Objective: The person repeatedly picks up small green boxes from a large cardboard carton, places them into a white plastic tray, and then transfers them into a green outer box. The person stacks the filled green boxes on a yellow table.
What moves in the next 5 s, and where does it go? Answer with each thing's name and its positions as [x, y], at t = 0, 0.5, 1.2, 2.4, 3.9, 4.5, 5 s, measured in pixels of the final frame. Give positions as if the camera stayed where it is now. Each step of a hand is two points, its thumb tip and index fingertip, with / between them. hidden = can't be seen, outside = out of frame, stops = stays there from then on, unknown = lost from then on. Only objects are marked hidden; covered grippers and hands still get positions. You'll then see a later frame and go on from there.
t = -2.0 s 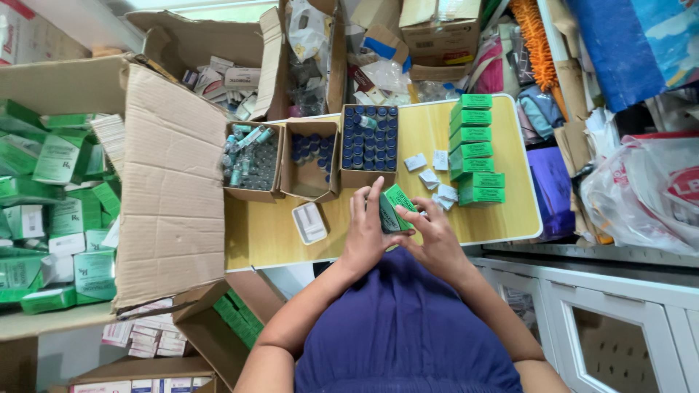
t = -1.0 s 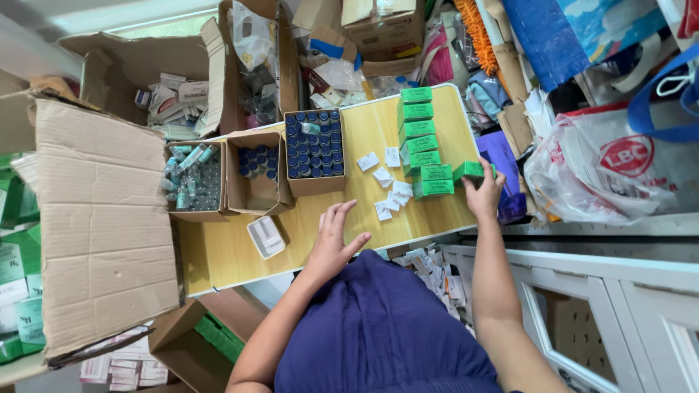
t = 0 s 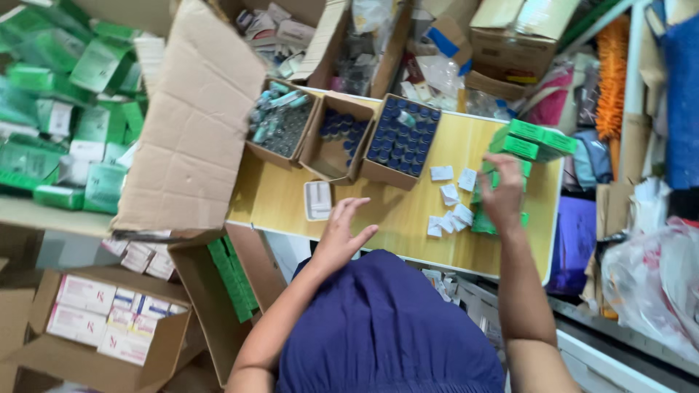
green medicine box: hidden hidden outside outside [243, 245] [228, 209] [219, 192]
white plastic tray: [318, 200] [318, 200] [318, 200] [318, 200] [318, 200] [318, 200] [314, 185]
large cardboard carton: [104, 120] [104, 120] [87, 101] outside [25, 126] stops
left hand: [375, 228]/[367, 199] [277, 209]/[264, 191] outside [113, 173]/[56, 142] [302, 241]/[321, 240] [302, 225]/[268, 186] [290, 189]/[263, 155]
right hand: [481, 173]/[487, 158] [334, 189]/[326, 176] [88, 142]/[61, 135] [112, 146]/[96, 93] [313, 218]/[315, 208] [289, 197]/[297, 195] [321, 209]/[318, 203]

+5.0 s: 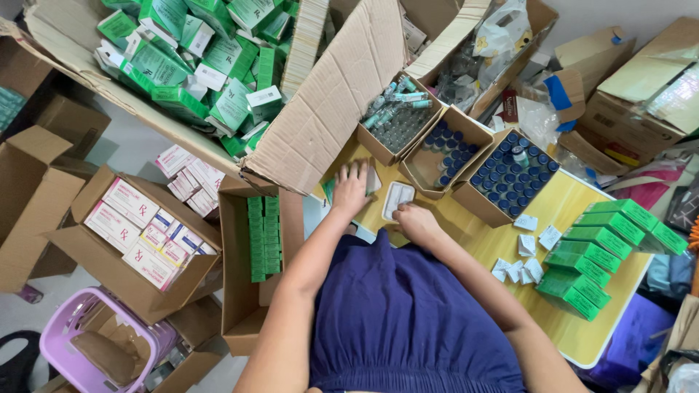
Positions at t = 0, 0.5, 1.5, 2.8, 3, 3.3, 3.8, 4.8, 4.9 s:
white plastic tray: [398, 201] [396, 203] [441, 177] [354, 198] [357, 184] [391, 173] [405, 183] [371, 196] [382, 195]
teal-labelled glass ampoule: hidden hidden hidden hidden [407, 136] [395, 177] [414, 192] [379, 200] [391, 201]
left hand: [375, 198]/[364, 157] [380, 219]/[374, 195] [391, 206]/[375, 184] [334, 193]/[346, 178] [343, 183]/[345, 166] [381, 171]/[383, 153] [405, 185]/[400, 163] [365, 189]/[365, 175] [370, 186]/[376, 174]
right hand: [398, 227]/[398, 220] [395, 227]/[398, 221] [472, 180]/[468, 183] [419, 113]/[416, 101] [405, 140]/[409, 130] [398, 177]/[408, 167] [430, 206]/[434, 190] [436, 155]/[442, 145] [441, 166]/[442, 153]

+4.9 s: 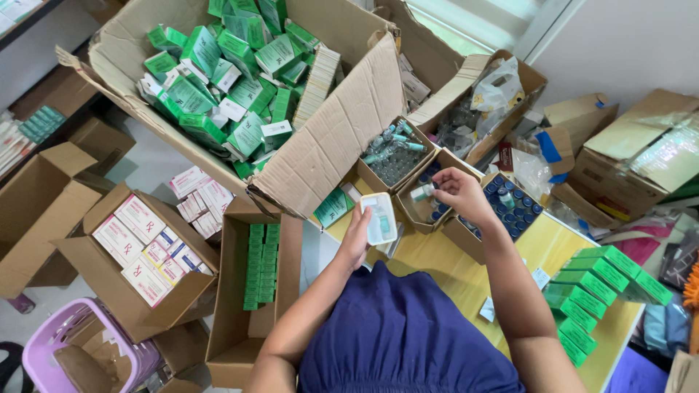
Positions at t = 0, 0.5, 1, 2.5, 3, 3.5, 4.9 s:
green medicine box: [334, 205] [334, 205] [334, 205] [334, 205] [334, 205] [334, 205] [380, 233]
white plastic tray: [378, 218] [407, 220] [355, 201] [451, 277] [460, 264] [467, 257] [414, 217]
teal-labelled glass ampoule: [386, 224] [377, 217] [366, 209] [454, 286] [464, 273] hidden hidden
blue-capped glass vial: [422, 192] [400, 232] [349, 207] [445, 272] [454, 260] [454, 261] hidden
folded white leaflet: hidden hidden [515, 259] [527, 267] [535, 269] [499, 262] [411, 222]
left hand: [366, 208]/[373, 198] [394, 214]/[404, 199] [359, 218]/[347, 182] [446, 281]/[456, 264] [454, 271]/[463, 251] [463, 251]/[464, 236] [382, 252]/[376, 210]
right hand: [433, 193]/[434, 181] [399, 222]/[400, 210] [408, 227]/[404, 219] [517, 273]/[525, 260] [512, 277]/[530, 278] [486, 284]/[479, 262] [410, 229]/[423, 206]

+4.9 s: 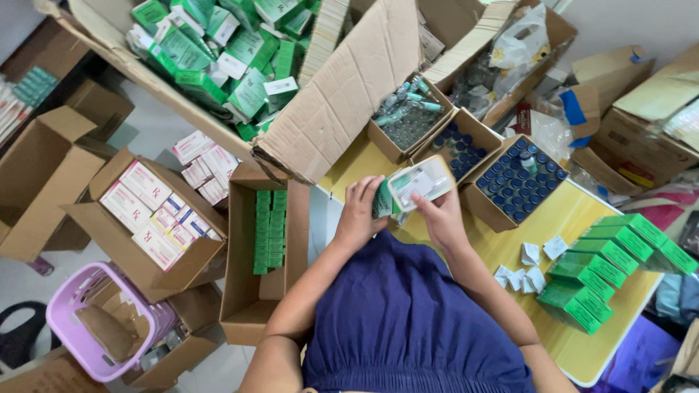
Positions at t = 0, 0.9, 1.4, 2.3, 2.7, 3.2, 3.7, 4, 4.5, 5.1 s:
green medicine box: [384, 200] [398, 205] [413, 224] [483, 250] [506, 260] [667, 361] [650, 292] [658, 282] [661, 264] [661, 264]
stack of white plastic trays: [399, 211] [399, 211] [399, 211] [399, 211] [399, 211] [399, 211] [399, 211] [399, 211] [402, 211] [393, 195]
left hand: [386, 219]/[380, 176] [402, 234]/[386, 184] [418, 255]/[412, 204] [490, 278]/[511, 225] [518, 289]/[549, 243] [537, 322]/[569, 271] [513, 304]/[529, 255] [498, 289]/[507, 241] [415, 214]/[413, 191] [405, 206]/[392, 186]
right hand: [416, 195]/[429, 171] [431, 214]/[448, 190] [434, 225]/[439, 210] [513, 269]/[525, 258] [528, 288]/[550, 276] [678, 380]/outside [661, 302]/[697, 293] [667, 293]/outside [591, 240]/[613, 227] [400, 202]/[399, 204]

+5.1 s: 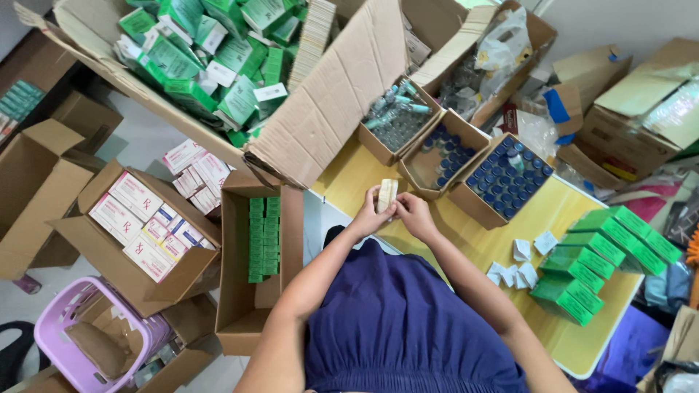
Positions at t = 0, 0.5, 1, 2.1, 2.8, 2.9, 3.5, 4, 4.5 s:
white plastic tray: [391, 195] [390, 185] [390, 187] [315, 172] [178, 148] [182, 141] [241, 143] [364, 162] [397, 185]
stack of white plastic trays: [384, 195] [385, 184] [383, 167] [367, 192] stops
teal-labelled glass ampoule: hidden hidden hidden hidden hidden hidden [398, 104] [392, 154] [404, 191]
left hand: [396, 205]/[383, 185] [389, 181]/[380, 170] [384, 167]/[375, 155] [295, 170]/[324, 160] [142, 147]/[190, 129] [147, 137]/[196, 121] [206, 133]/[256, 120] [345, 155]/[361, 144] [380, 177]/[392, 169]
right hand: [390, 201]/[389, 203] [392, 187]/[391, 189] [393, 192]/[395, 190] [353, 134]/[349, 128] [392, 30]/[396, 25] [403, 65]/[408, 61] [398, 107]/[404, 99] [397, 178]/[405, 173] [414, 211]/[419, 195]

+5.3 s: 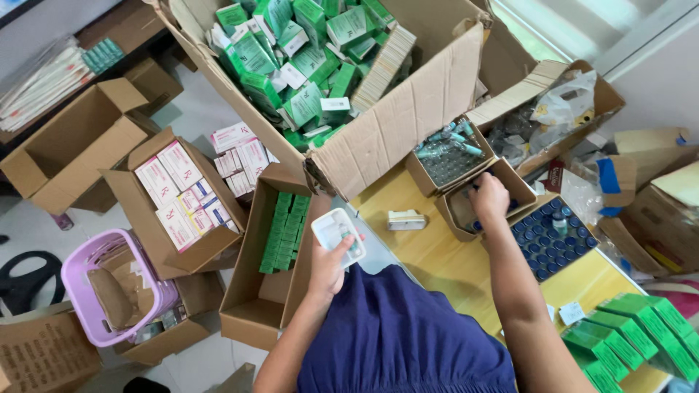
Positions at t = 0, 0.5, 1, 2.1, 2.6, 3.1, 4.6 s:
white plastic tray: [337, 238] [422, 235] [422, 226] [447, 254] [432, 250] [418, 184] [444, 188]
teal-labelled glass ampoule: [346, 237] [426, 245] [426, 233] [451, 265] hidden hidden hidden
blue-capped glass vial: hidden [428, 231] [414, 225] [438, 255] [422, 252] [407, 187] hidden
folded white leaflet: hidden hidden hidden [485, 319] [435, 246] [420, 183] hidden
large cardboard carton: [322, 71] [322, 71] [322, 71] [322, 71] [322, 71] [315, 65] [289, 17]
left hand: [352, 237]/[344, 220] [406, 206]/[437, 219] [414, 246]/[431, 209] [446, 260]/[455, 239] [434, 257]/[434, 231] [368, 161]/[371, 120] [384, 202]/[391, 171]
right hand: [471, 189]/[481, 182] [433, 237]/[434, 223] [465, 232]/[468, 227] [489, 322]/[499, 318] [437, 252]/[456, 230] [423, 182]/[424, 165] [461, 184]/[452, 159]

